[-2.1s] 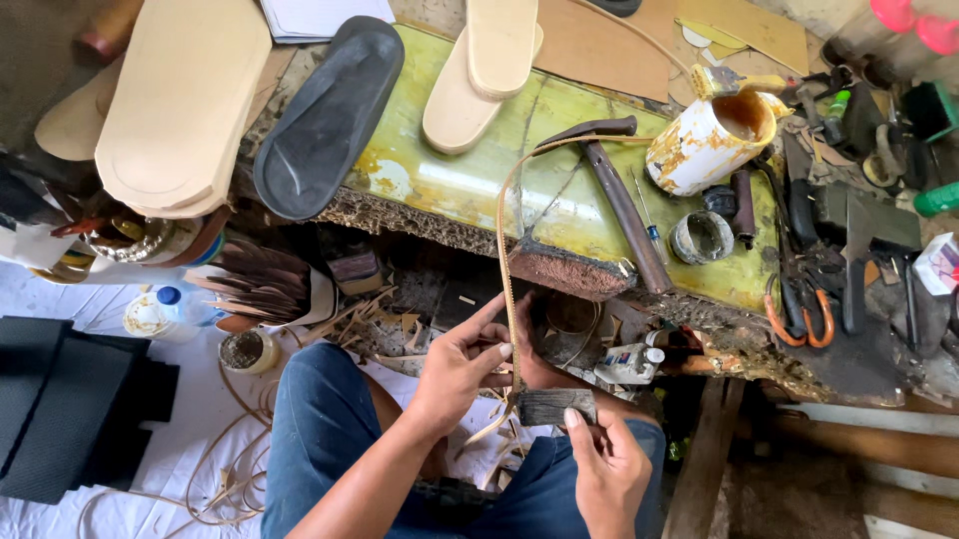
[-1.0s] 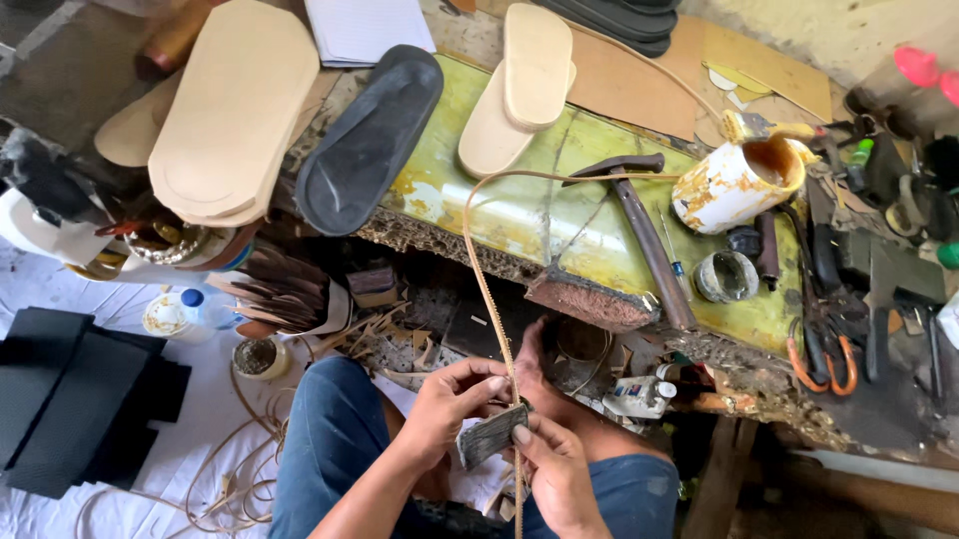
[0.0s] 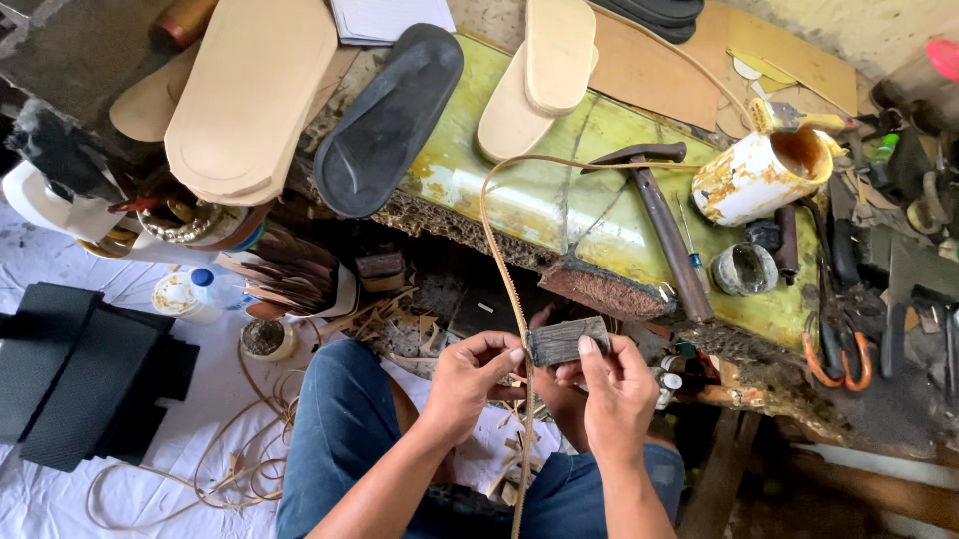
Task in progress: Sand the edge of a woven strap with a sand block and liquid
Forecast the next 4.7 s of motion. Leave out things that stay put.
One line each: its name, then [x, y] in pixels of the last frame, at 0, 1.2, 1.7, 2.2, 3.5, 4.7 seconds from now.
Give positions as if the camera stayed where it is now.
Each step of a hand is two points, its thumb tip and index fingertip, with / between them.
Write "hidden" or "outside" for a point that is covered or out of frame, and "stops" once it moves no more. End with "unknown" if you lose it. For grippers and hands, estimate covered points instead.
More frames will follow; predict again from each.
long thin tan woven strap: [491, 174] [495, 177] [499, 171] [496, 155] [482, 152] [476, 156]
dark grey sanding block: [569, 341] [576, 389] [576, 423] [526, 461] [570, 355] [557, 342]
left hand: [519, 352]/[522, 353] [526, 357]/[528, 360] [525, 353]/[527, 355] [533, 367]/[537, 358] [516, 346]/[521, 348] [512, 354]/[518, 349]
right hand: [583, 345]/[579, 350] [592, 391]/[589, 394] [597, 427]/[590, 428] [552, 452]/[538, 448] [593, 355]/[591, 355] [575, 345]/[578, 344]

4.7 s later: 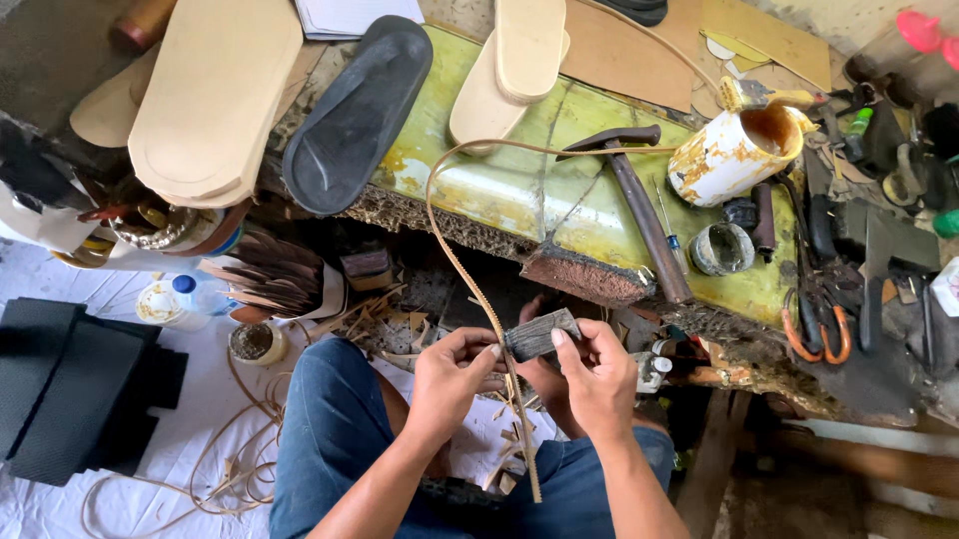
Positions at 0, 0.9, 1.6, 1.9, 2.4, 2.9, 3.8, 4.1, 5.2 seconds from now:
dark grey sanding block: [541, 334] [556, 383] [592, 419] [529, 461] [553, 437] [558, 407] [565, 435] [569, 446] [569, 461]
left hand: [496, 348]/[502, 344] [490, 334]/[495, 341] [488, 334]/[491, 341] [493, 338]/[497, 341] [514, 391]/[521, 377] [517, 386]/[523, 368] [510, 379]/[518, 358] [504, 372]/[513, 353] [493, 367]/[500, 350]
right hand: [559, 336]/[562, 336] [575, 384]/[578, 386] [609, 424]/[605, 422] [553, 450]/[544, 452] [579, 435]/[573, 428] [579, 410]/[577, 410] [585, 434]/[583, 439] [590, 447]/[588, 450] [590, 463]/[586, 463]

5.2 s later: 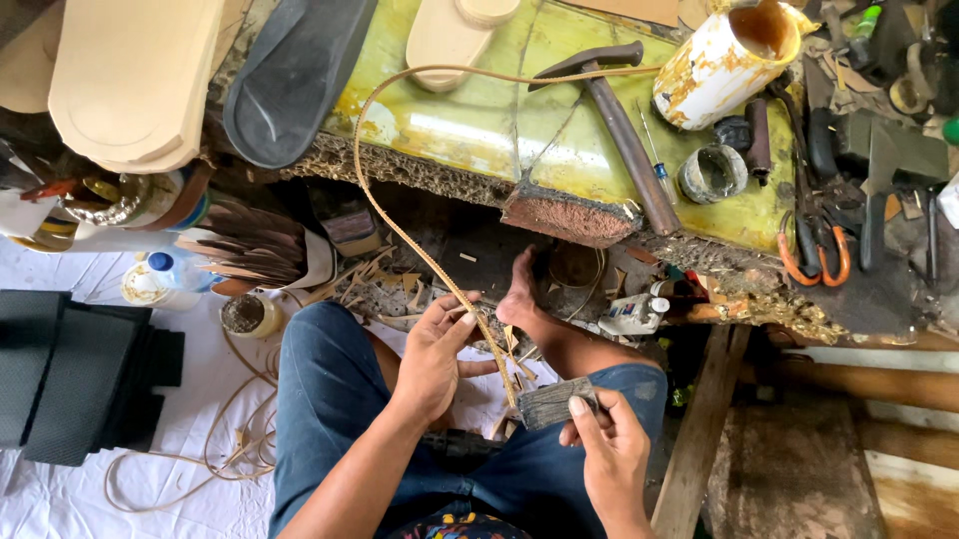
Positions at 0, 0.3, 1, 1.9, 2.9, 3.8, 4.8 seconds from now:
long thin tan woven strap: [387, 81] [387, 82] [550, 159] [592, 203] [542, 271] [526, 272] [523, 296]
dark grey sanding block: [556, 403] [575, 394] [431, 352] [541, 276] [560, 305] [792, 162] [576, 233]
left hand: [472, 315]/[479, 298] [464, 322]/[472, 308] [401, 322]/[400, 304] [479, 387]/[485, 375] [515, 336]/[541, 347] [509, 310]/[514, 305] [515, 334]/[520, 314]
right hand: [577, 403]/[573, 404] [597, 389]/[590, 390] [447, 329]/[440, 333] [562, 271]/[549, 274] [587, 298]/[578, 286] [776, 178]/[819, 152] [567, 246]/[568, 240]

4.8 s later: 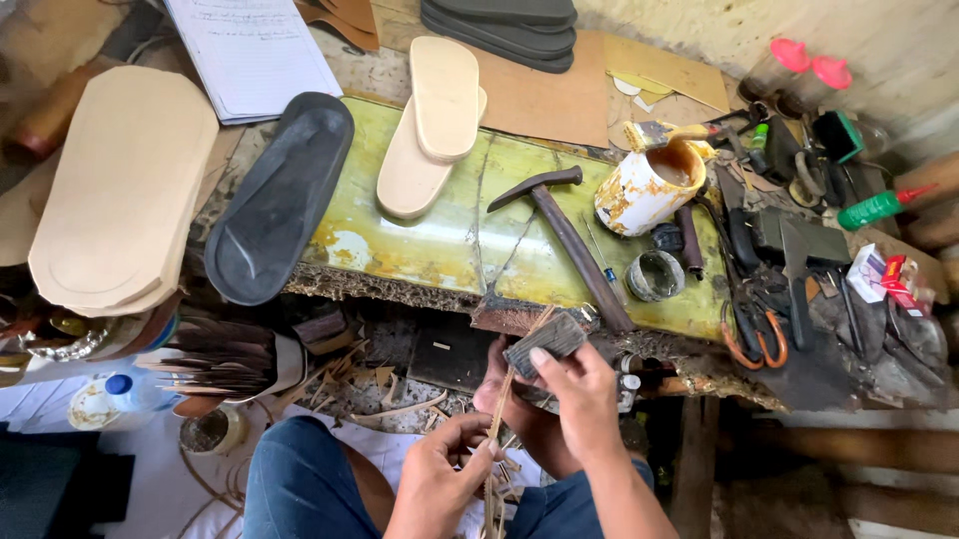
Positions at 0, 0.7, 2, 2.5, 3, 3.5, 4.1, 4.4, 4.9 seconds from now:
long thin tan woven strap: [499, 407] [477, 397] [492, 368] [497, 367] [488, 351] [488, 366] [489, 333] [493, 326] [496, 329]
dark grey sanding block: [544, 344] [635, 356] [512, 376] [557, 293] [506, 365] [524, 318] [719, 259] [670, 254] [516, 374]
left hand: [495, 449]/[497, 426] [483, 443]/[478, 436] [477, 436]/[489, 445] [476, 441]/[488, 443] [475, 437]/[491, 435] [478, 432]/[492, 421] [467, 436]/[481, 423] [474, 436]/[474, 431] [477, 437]/[474, 437]
right hand: [537, 358]/[538, 351] [625, 370]/[611, 352] [509, 384]/[502, 369] [546, 303]/[545, 291] [503, 372]/[497, 351] [518, 323]/[512, 308] [705, 271]/[716, 280] [667, 268]/[685, 283] [514, 380]/[509, 364]

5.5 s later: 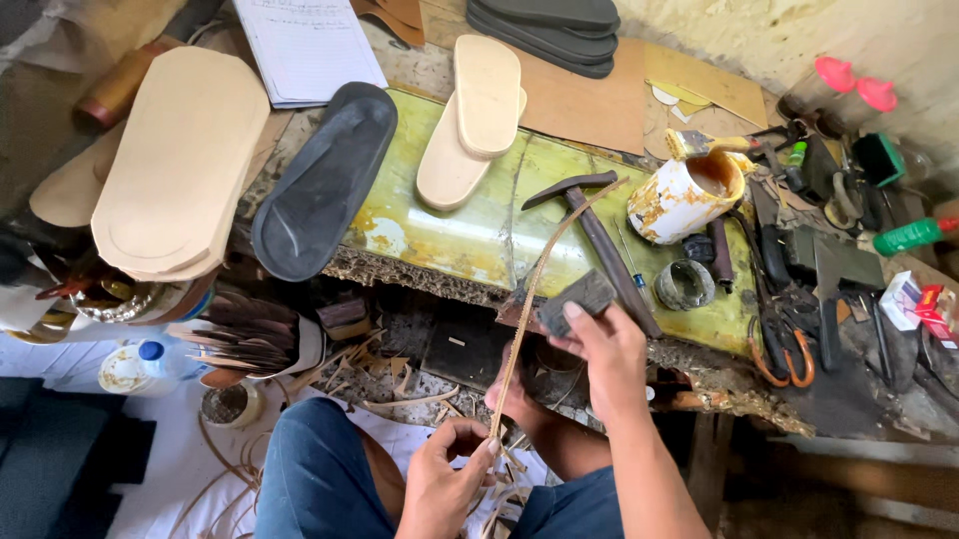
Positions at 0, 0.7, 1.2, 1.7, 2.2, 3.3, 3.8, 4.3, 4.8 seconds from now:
long thin tan woven strap: [521, 323] [519, 325] [513, 325] [518, 315] [530, 303] [508, 312] [515, 307] [539, 262] [543, 246]
dark grey sanding block: [577, 302] [546, 333] [549, 345] [710, 265] [555, 351] [519, 360] [552, 268] [552, 282] [561, 263]
left hand: [495, 439]/[492, 439] [489, 475]/[480, 478] [483, 462]/[479, 462] [508, 384]/[507, 395] [514, 388]/[510, 399] [481, 447]/[487, 441] [482, 441]/[491, 438] [498, 394]/[506, 395] [490, 429]/[504, 420]
right hand: [564, 313]/[560, 304] [543, 336]/[538, 329] [546, 354]/[540, 334] [709, 281]/[726, 287] [558, 355]/[548, 340] [511, 371]/[508, 360] [544, 276]/[543, 268] [544, 292]/[545, 289] [553, 273]/[550, 265]

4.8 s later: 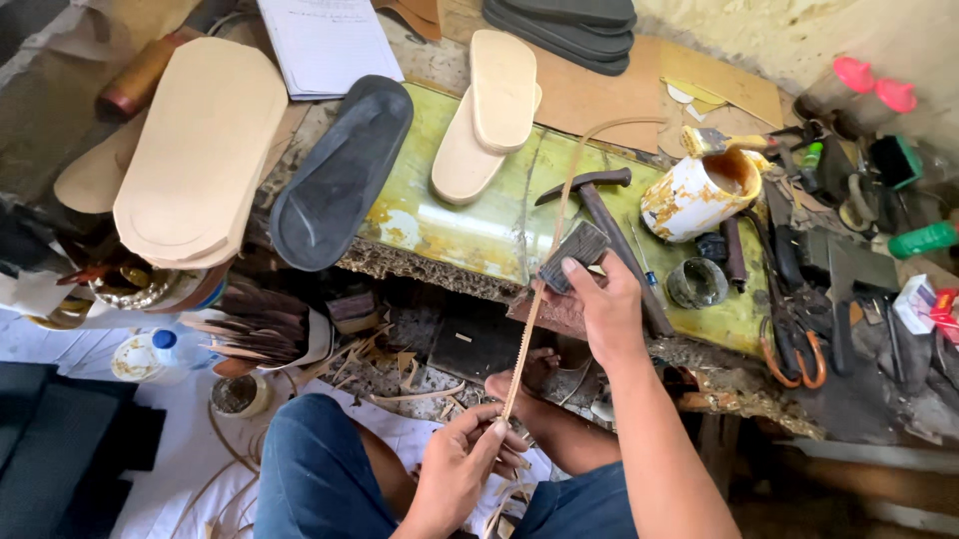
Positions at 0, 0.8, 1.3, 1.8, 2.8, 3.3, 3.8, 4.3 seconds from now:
long thin tan woven strap: [556, 240] [540, 254] [545, 259] [545, 269] [534, 263] [530, 252] [526, 256] [523, 263]
dark grey sanding block: [574, 256] [741, 264] [553, 304] [550, 360] [563, 287] [749, 257] [738, 265] [529, 369]
left hand: [501, 419]/[514, 411] [499, 418]/[500, 414] [503, 435]/[503, 431] [516, 404]/[514, 406] [498, 457]/[505, 459] [495, 461]/[499, 469] [486, 443]/[489, 451] [490, 436]/[491, 443]
right hand: [567, 266]/[563, 259] [741, 274]/[744, 272] [550, 310]/[543, 300] [547, 365]/[538, 356] [559, 287]/[553, 278] [740, 264]/[750, 273] [736, 278]/[743, 276] [525, 377]/[517, 368]

